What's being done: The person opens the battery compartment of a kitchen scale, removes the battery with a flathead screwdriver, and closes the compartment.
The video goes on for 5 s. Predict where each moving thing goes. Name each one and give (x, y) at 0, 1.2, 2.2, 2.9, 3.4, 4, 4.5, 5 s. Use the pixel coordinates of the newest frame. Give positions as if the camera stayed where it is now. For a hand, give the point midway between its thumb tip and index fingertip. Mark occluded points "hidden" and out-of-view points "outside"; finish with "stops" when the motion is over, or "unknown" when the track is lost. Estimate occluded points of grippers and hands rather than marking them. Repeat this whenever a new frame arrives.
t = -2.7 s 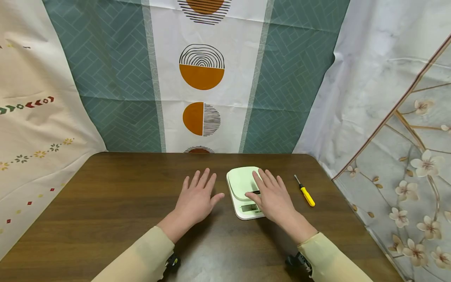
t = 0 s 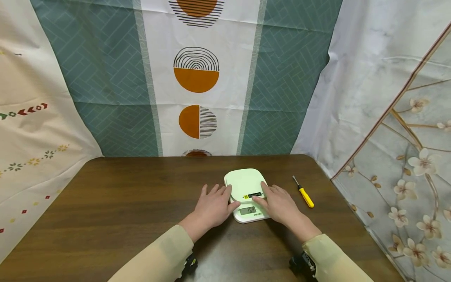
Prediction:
pale green kitchen scale: (247, 195) (240, 196) (224, 197) (219, 192) (220, 183) (218, 173) (218, 168) (219, 169)
left hand: (233, 195) (228, 194) (210, 187) (204, 182) (202, 175) (196, 167) stops
right hand: (256, 191) (252, 189) (240, 185) (239, 180) (239, 173) (239, 169) stops

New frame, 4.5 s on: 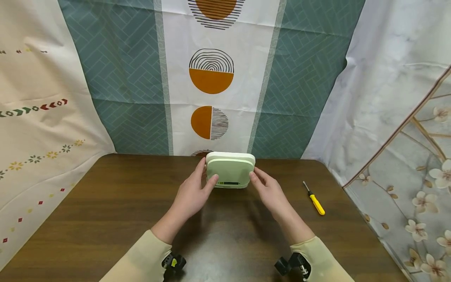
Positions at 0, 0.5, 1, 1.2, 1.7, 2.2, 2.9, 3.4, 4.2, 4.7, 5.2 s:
pale green kitchen scale: (230, 170) (231, 170) (229, 174) (229, 177) (230, 181) (230, 187) (230, 192) stops
left hand: (209, 166) (211, 167) (207, 171) (207, 170) (207, 170) (213, 182) (214, 193) (215, 200) (212, 193) stops
right hand: (249, 170) (250, 169) (248, 170) (249, 170) (247, 176) (247, 183) (246, 190) (245, 194) (235, 211) (233, 223) (236, 218)

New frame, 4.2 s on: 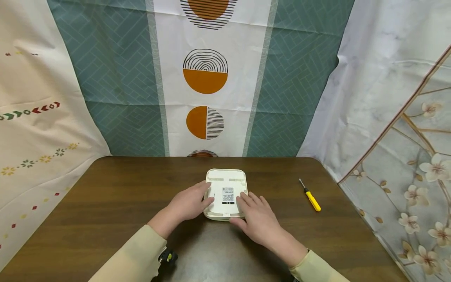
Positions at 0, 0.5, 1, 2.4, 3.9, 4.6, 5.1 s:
left hand: (209, 193) (213, 188) (211, 191) (210, 205) (212, 218) (210, 206) (210, 205)
right hand: (232, 210) (230, 222) (233, 217) (240, 199) (236, 196) stops

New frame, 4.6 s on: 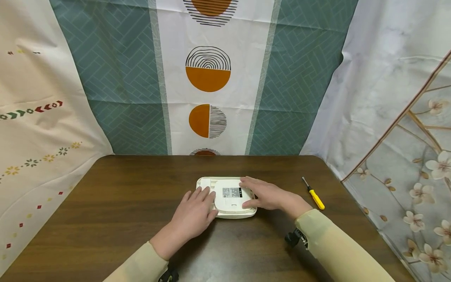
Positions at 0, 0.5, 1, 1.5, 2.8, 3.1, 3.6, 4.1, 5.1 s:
right hand: (239, 195) (239, 196) (232, 201) stops

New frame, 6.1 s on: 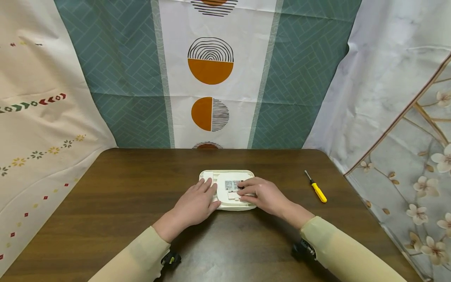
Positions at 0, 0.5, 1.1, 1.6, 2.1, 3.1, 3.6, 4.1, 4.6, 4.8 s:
small white battery cover: (235, 196) (235, 199) (234, 201) (233, 199) (241, 187) (266, 171) (270, 172) stops
right hand: (237, 198) (238, 202) (238, 205) (236, 203) (244, 192) (270, 175) (272, 175) stops

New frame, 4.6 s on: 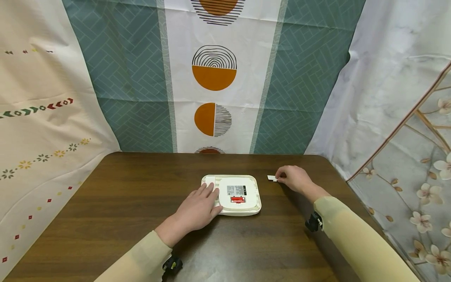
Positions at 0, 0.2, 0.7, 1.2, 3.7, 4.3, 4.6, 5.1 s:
yellow-handled screwdriver: hidden hidden hidden hidden (314, 189) (302, 178) (292, 177) (274, 176)
right hand: (276, 180) (276, 181) (279, 174) (288, 178) (321, 195) (307, 182) (295, 179) (279, 178)

